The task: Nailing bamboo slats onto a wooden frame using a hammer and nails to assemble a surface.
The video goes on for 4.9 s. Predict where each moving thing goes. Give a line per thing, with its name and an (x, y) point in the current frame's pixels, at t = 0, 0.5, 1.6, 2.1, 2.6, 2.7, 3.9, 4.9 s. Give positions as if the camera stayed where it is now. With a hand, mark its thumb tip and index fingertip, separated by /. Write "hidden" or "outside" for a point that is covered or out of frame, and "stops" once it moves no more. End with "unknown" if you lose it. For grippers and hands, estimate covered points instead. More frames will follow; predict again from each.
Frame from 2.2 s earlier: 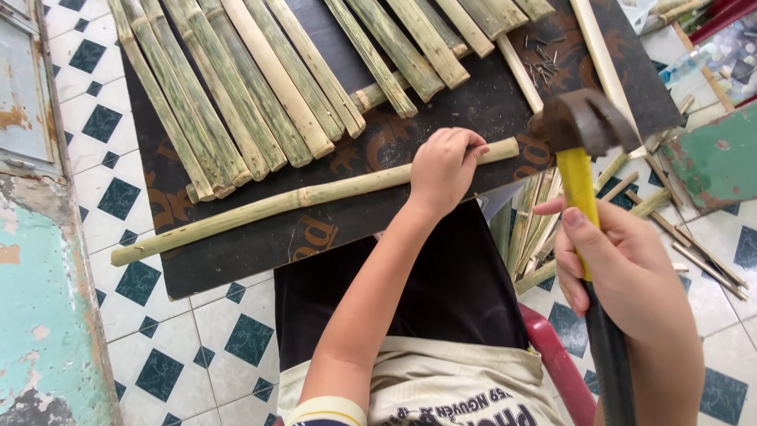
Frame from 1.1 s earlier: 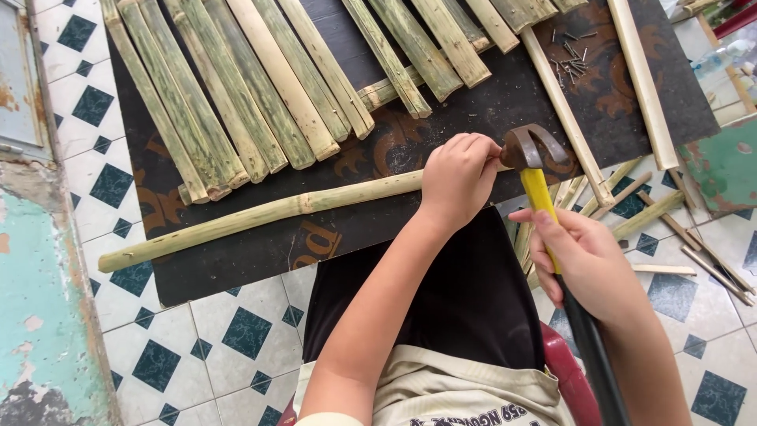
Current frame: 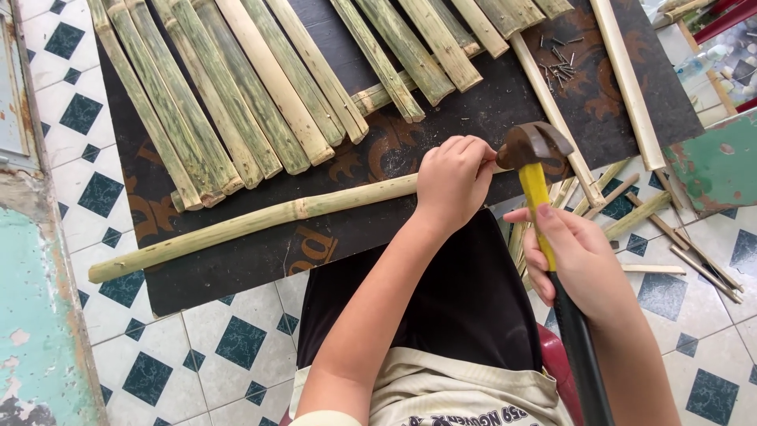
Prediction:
claw hammer with yellow and black handle: (541, 217) (536, 215) (539, 217) (535, 216) (541, 216) (538, 216) (560, 214) (592, 217)
left hand: (492, 161)/(488, 164) (490, 160)/(488, 164) (486, 159)/(486, 165) (486, 162)/(486, 166) (489, 160)/(485, 167) (488, 160)/(486, 167) (496, 161)/(488, 167) (485, 146)/(492, 130)
right hand: (537, 205)/(504, 222) (536, 206)/(503, 222) (538, 208)/(502, 224) (536, 205)/(501, 223) (542, 206)/(504, 221) (541, 208)/(503, 226) (563, 201)/(522, 219) (592, 196)/(549, 221)

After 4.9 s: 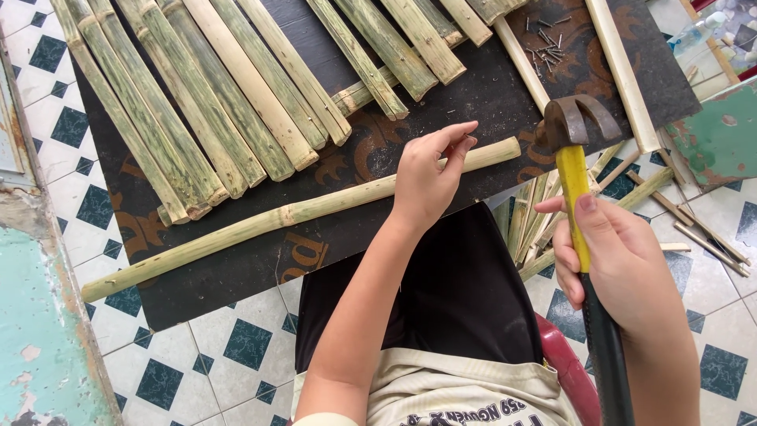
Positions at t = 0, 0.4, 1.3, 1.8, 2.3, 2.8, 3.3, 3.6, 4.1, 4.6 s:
claw hammer with yellow and black handle: (580, 213) (572, 210) (569, 205) (562, 208) (542, 210) (524, 208) stops
left hand: (470, 141)/(476, 124) (470, 146)/(475, 145) (472, 146)/(476, 149) (474, 147)/(479, 151) (476, 147)/(477, 154) (470, 152)/(477, 149) (469, 152)/(475, 154) stops
right hand: (578, 192)/(536, 219) (574, 191)/(528, 212) (571, 187)/(532, 221) (564, 191)/(528, 224) (543, 196)/(506, 221) (524, 191)/(489, 218) (522, 191)/(488, 218) (522, 195)/(488, 221) (522, 197)/(488, 230) (527, 196)/(493, 229)

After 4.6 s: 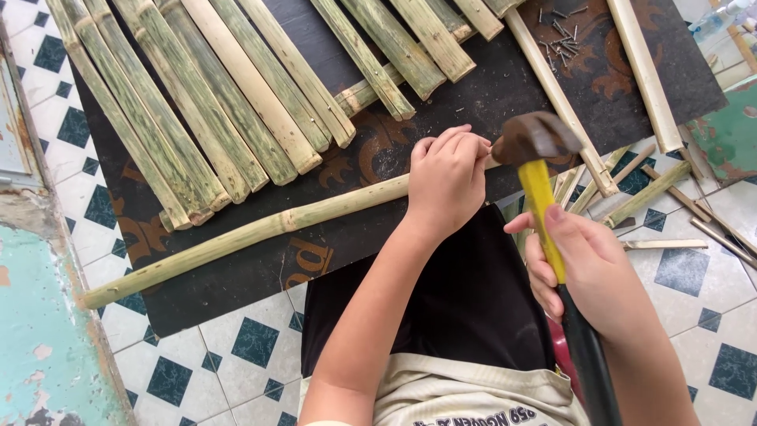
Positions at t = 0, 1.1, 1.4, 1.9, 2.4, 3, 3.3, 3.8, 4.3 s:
claw hammer with yellow and black handle: (545, 219) (596, 215) (591, 214) (575, 218) (572, 218) (546, 217) (537, 214) stops
right hand: (544, 204)/(506, 237) (599, 195)/(548, 224) (594, 196)/(547, 224) (577, 204)/(536, 232) (572, 204)/(536, 232) (547, 203)/(511, 234) (539, 201)/(504, 231) stops

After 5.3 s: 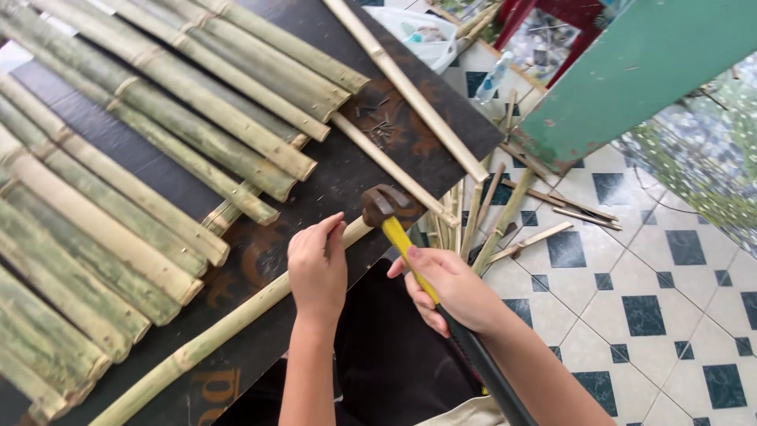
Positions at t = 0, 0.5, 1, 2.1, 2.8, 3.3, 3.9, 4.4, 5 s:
claw hammer with yellow and black handle: (420, 270) (438, 258) (427, 259) (407, 270) stops
left hand: (339, 228)/(341, 219) (347, 230)/(347, 226) (361, 226)/(360, 226) (357, 230)/(357, 225) (360, 226)/(357, 226) (359, 226)/(357, 228) (359, 228)/(355, 227) stops
right hand: (413, 244)/(390, 273) (435, 241)/(409, 265) (426, 238)/(402, 268) (407, 253)/(387, 282) (409, 249)/(387, 279) (407, 250)/(388, 280) (408, 250)/(386, 280) (400, 258)/(386, 290) (403, 254)/(386, 286)

